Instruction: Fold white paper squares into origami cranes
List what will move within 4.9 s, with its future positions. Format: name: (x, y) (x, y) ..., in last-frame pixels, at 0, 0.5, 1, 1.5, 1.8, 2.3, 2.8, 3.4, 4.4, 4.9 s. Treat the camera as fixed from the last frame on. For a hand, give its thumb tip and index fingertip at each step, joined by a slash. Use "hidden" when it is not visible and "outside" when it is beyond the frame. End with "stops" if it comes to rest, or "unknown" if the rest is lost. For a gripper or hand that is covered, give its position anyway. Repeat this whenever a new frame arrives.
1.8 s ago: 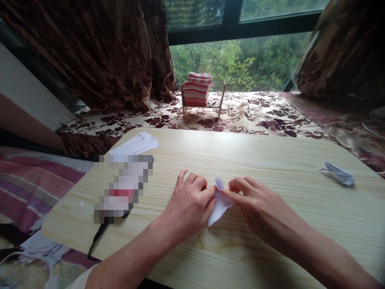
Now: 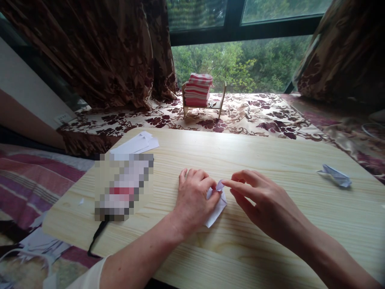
left hand: (219, 189)/(217, 192) (219, 190)/(216, 192) (217, 191)/(215, 192) (216, 191)/(213, 191) (216, 192)/(214, 190) (217, 192)/(214, 191) (217, 192)/(216, 192) (217, 193)/(214, 192) (217, 192)/(217, 188) (214, 184)/(211, 186)
right hand: (236, 190)/(220, 184) (232, 186)/(224, 174) (225, 191)/(216, 187) (231, 195)/(213, 186) (234, 195)/(214, 188) (237, 195)/(219, 193) (240, 191)/(220, 187) (234, 194)/(218, 189) (232, 196)/(215, 192) (234, 198)/(218, 194)

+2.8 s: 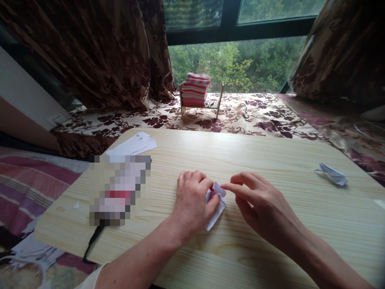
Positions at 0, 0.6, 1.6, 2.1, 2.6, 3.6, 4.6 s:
partly folded white paper square: (217, 206) (216, 206) (216, 208) (214, 204) (217, 209) (220, 212) (228, 212)
left hand: (216, 193)/(215, 193) (216, 194)/(213, 193) (216, 193)/(216, 189) (213, 185)/(210, 187) (212, 186)/(209, 192) (218, 191)/(214, 191) (224, 189)/(223, 195)
right hand: (239, 192)/(220, 188) (234, 195)/(217, 190) (232, 197)/(214, 193) (233, 199)/(217, 195) (234, 198)/(219, 195) (227, 198)/(230, 198) (230, 194)/(237, 199)

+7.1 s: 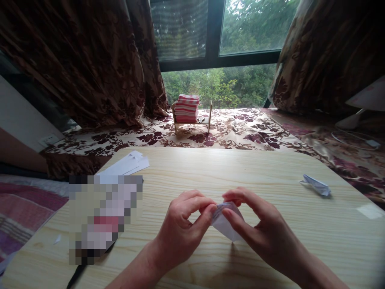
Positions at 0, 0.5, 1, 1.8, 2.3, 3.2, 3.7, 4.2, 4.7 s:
partly folded white paper square: (226, 222) (233, 222) (228, 223) (222, 222) (223, 224) (211, 216) (220, 229) (217, 223) (217, 236)
left hand: (214, 208)/(220, 212) (214, 208)/(219, 207) (209, 207)/(213, 210) (211, 210)/(217, 218) (215, 212)/(220, 218) (216, 209)/(220, 208) (215, 209)/(223, 214) (210, 198)/(215, 205) (215, 202)/(217, 213)
right hand: (227, 210)/(225, 202) (231, 199)/(228, 203) (230, 201)/(225, 202) (227, 206)/(222, 204) (226, 206)/(224, 206) (224, 209)/(223, 210) (224, 210)/(223, 210) (227, 202)/(219, 203) (220, 211)/(220, 221)

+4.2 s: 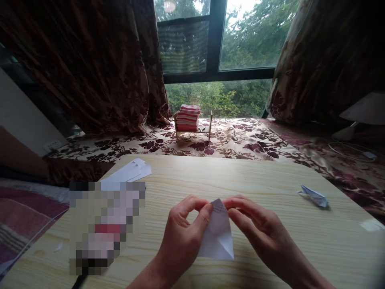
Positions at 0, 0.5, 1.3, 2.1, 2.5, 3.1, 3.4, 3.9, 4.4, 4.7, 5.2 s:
partly folded white paper square: (218, 232) (219, 245) (229, 234) (232, 246) (221, 233) (233, 240) (222, 204) (223, 233) (220, 226) (216, 224) (214, 231)
left hand: (212, 207)/(216, 214) (217, 211)/(219, 222) (210, 200)/(217, 226) (220, 220)/(223, 240) (214, 210)/(213, 221) (222, 221)/(222, 233) (210, 205)/(208, 215) (209, 240)/(216, 246) (212, 245)/(220, 245) (212, 246)/(221, 243) (202, 223)/(196, 213)
right hand: (228, 211)/(220, 212) (222, 220)/(221, 230) (228, 208)/(227, 222) (225, 211)/(225, 227) (222, 225)/(217, 224) (226, 215)/(230, 230) (238, 200)/(228, 192) (225, 223)/(219, 224) (234, 211)/(245, 230) (225, 219)/(229, 231) (223, 223)/(226, 233)

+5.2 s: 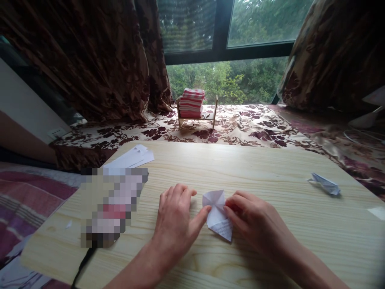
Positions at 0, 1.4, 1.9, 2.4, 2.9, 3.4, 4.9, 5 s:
partly folded white paper square: (217, 214) (216, 217) (215, 217) (217, 217) (218, 210) (216, 204) (214, 212) (214, 212)
left hand: (205, 207)/(199, 197) (208, 218)/(210, 218) (204, 214)/(209, 218) (200, 215)/(204, 207) (228, 253)/(221, 225) (227, 245)/(224, 218) (202, 206)/(207, 211) (203, 207)/(207, 212)
right hand: (227, 207)/(229, 216) (222, 213)/(223, 221) (221, 209)/(223, 219) (222, 201)/(215, 177) (221, 204)/(213, 197) (234, 194)/(241, 210) (222, 207)/(217, 213) (221, 209)/(218, 215)

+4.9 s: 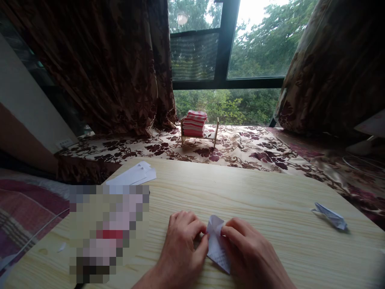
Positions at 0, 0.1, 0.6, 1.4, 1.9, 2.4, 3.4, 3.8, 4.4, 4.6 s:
partly folded white paper square: (217, 242) (217, 242) (218, 239) (218, 226) (214, 226) (216, 234) (216, 238) (217, 240) (219, 243) (219, 244)
left hand: (204, 234)/(209, 240) (205, 235)/(209, 242) (206, 238)/(208, 242) (214, 235)/(215, 237) (204, 219)/(206, 228) (203, 235)/(206, 236) (207, 232)/(212, 231) (208, 234)/(213, 231) (210, 240)/(213, 241) (210, 242)/(212, 245)
right hand: (225, 237)/(220, 244) (224, 239)/(220, 246) (229, 232)/(222, 238) (229, 227)/(222, 223) (224, 231)/(221, 241) (224, 233)/(225, 240) (225, 235)/(218, 238) (225, 235)/(224, 247) (226, 236)/(222, 246) (227, 238)/(222, 247)

